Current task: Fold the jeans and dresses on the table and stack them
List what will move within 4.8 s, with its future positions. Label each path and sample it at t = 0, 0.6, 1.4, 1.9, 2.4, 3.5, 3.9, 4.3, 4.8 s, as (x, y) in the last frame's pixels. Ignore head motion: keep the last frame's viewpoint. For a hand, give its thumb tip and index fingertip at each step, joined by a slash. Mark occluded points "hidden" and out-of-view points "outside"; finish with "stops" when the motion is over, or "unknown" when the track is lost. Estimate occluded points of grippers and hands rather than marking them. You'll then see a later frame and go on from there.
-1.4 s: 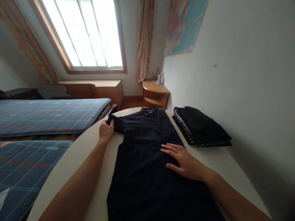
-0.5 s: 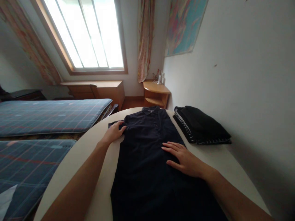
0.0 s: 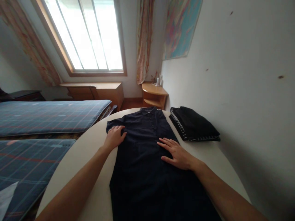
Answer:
navy collared short-sleeve dress: (148, 157) (148, 157) (148, 157) (146, 155) (147, 151) (145, 147) (146, 148) (146, 149) (147, 147)
left hand: (125, 133)/(124, 127) (122, 136)/(123, 129) (117, 132)/(115, 129) (111, 131)/(111, 132) (110, 131)/(107, 125) (121, 122)/(124, 117) (124, 128)/(126, 124) (118, 129)/(121, 126) (122, 131)/(124, 128)
right hand: (161, 159)/(157, 143) (137, 218)/(124, 191) outside (139, 147)/(136, 136) (144, 137)/(143, 132) (145, 137)/(143, 132) (145, 137)/(143, 132) (142, 127)/(143, 127) (141, 120)/(141, 121)

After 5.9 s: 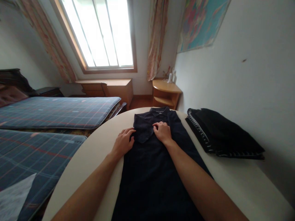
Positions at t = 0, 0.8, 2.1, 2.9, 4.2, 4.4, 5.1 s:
navy collared short-sleeve dress: (160, 157) (160, 157) (160, 159) (171, 163) (168, 163) (169, 163) (171, 167)
left hand: (133, 137)/(136, 133) (133, 139)/(140, 133) (135, 137)/(135, 136) (158, 144)/(160, 137) (161, 157)/(159, 147) (162, 161)/(158, 154) (165, 178)/(161, 165)
right hand: (155, 126)/(153, 126) (135, 130)/(131, 126) (136, 128)/(138, 121) (155, 119)/(156, 111) (161, 138)/(162, 130) (164, 138)/(162, 132) (166, 145)/(163, 137)

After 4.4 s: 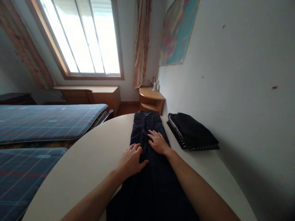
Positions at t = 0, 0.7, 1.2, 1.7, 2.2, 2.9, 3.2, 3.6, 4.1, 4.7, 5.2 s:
navy collared short-sleeve dress: (153, 161) (154, 164) (155, 175) (152, 166) (152, 164) (152, 166) (152, 166) (151, 164) (151, 164) (149, 165) (148, 166)
left hand: (146, 160)/(143, 154) (149, 174)/(145, 164) (150, 172)/(149, 166) (147, 167)/(152, 151) (145, 158)/(150, 156) (138, 156)/(142, 155) (129, 143)/(129, 150) (129, 137)/(125, 136) (139, 155)/(147, 155) (132, 144)/(128, 143) (129, 149)/(125, 145)
right hand: (148, 140)/(147, 135) (150, 145)/(147, 139) (153, 155)/(149, 150) (143, 125)/(143, 126) (140, 121)/(141, 124) (138, 118)/(139, 121) (137, 116)/(137, 118) (128, 119)/(127, 116) (133, 120)/(130, 118) (136, 123)/(133, 120) (138, 124)/(134, 122)

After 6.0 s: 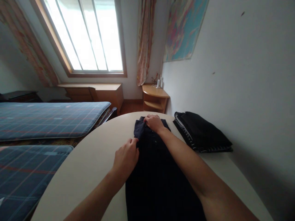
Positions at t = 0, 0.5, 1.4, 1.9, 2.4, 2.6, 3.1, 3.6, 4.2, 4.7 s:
navy collared short-sleeve dress: (156, 167) (154, 167) (153, 168) (154, 168) (153, 168) (153, 168) (153, 167) (153, 168) (163, 171) (162, 171)
left hand: (136, 148)/(136, 143) (117, 150)/(114, 146) (122, 144)/(125, 138) (123, 149)/(126, 139) unknown
right hand: (146, 122)/(144, 123) (138, 125)/(138, 122) (140, 136)/(140, 133) (133, 142)/(131, 137) (123, 136)/(121, 131) (123, 133)/(123, 128) (119, 132)/(125, 129) (129, 132)/(129, 126) (150, 127)/(144, 121) (150, 129)/(147, 122)

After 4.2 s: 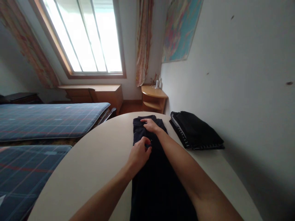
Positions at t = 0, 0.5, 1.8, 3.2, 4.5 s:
left hand: (150, 147)/(150, 144) (154, 155)/(151, 143) (156, 162)/(150, 147) (137, 168)/(143, 158) outside
right hand: (145, 126)/(140, 121) (146, 129)/(143, 122) (153, 143)/(152, 139) (145, 200)/(149, 194) (170, 214)/(165, 213)

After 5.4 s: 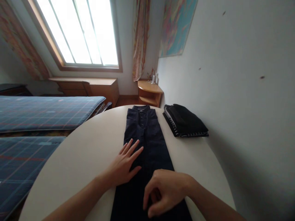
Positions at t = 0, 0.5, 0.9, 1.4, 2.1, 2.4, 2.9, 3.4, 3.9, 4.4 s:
left hand: (139, 167)/(145, 151) (133, 156)/(139, 147) (132, 131)/(131, 124) (141, 125)/(140, 119) (145, 133)/(142, 124) (144, 125)/(141, 118) (143, 141)/(142, 132) (136, 204)/(144, 181) outside/(143, 211) (135, 200)/(140, 199)
right hand: (151, 215)/(146, 209) (142, 176)/(138, 153) (142, 177)/(138, 155) (142, 171)/(139, 151) (144, 163)/(145, 147) (143, 165)/(144, 147) (143, 167)/(144, 148) outside/(145, 179) outside/(145, 183) (166, 213)/(148, 182)

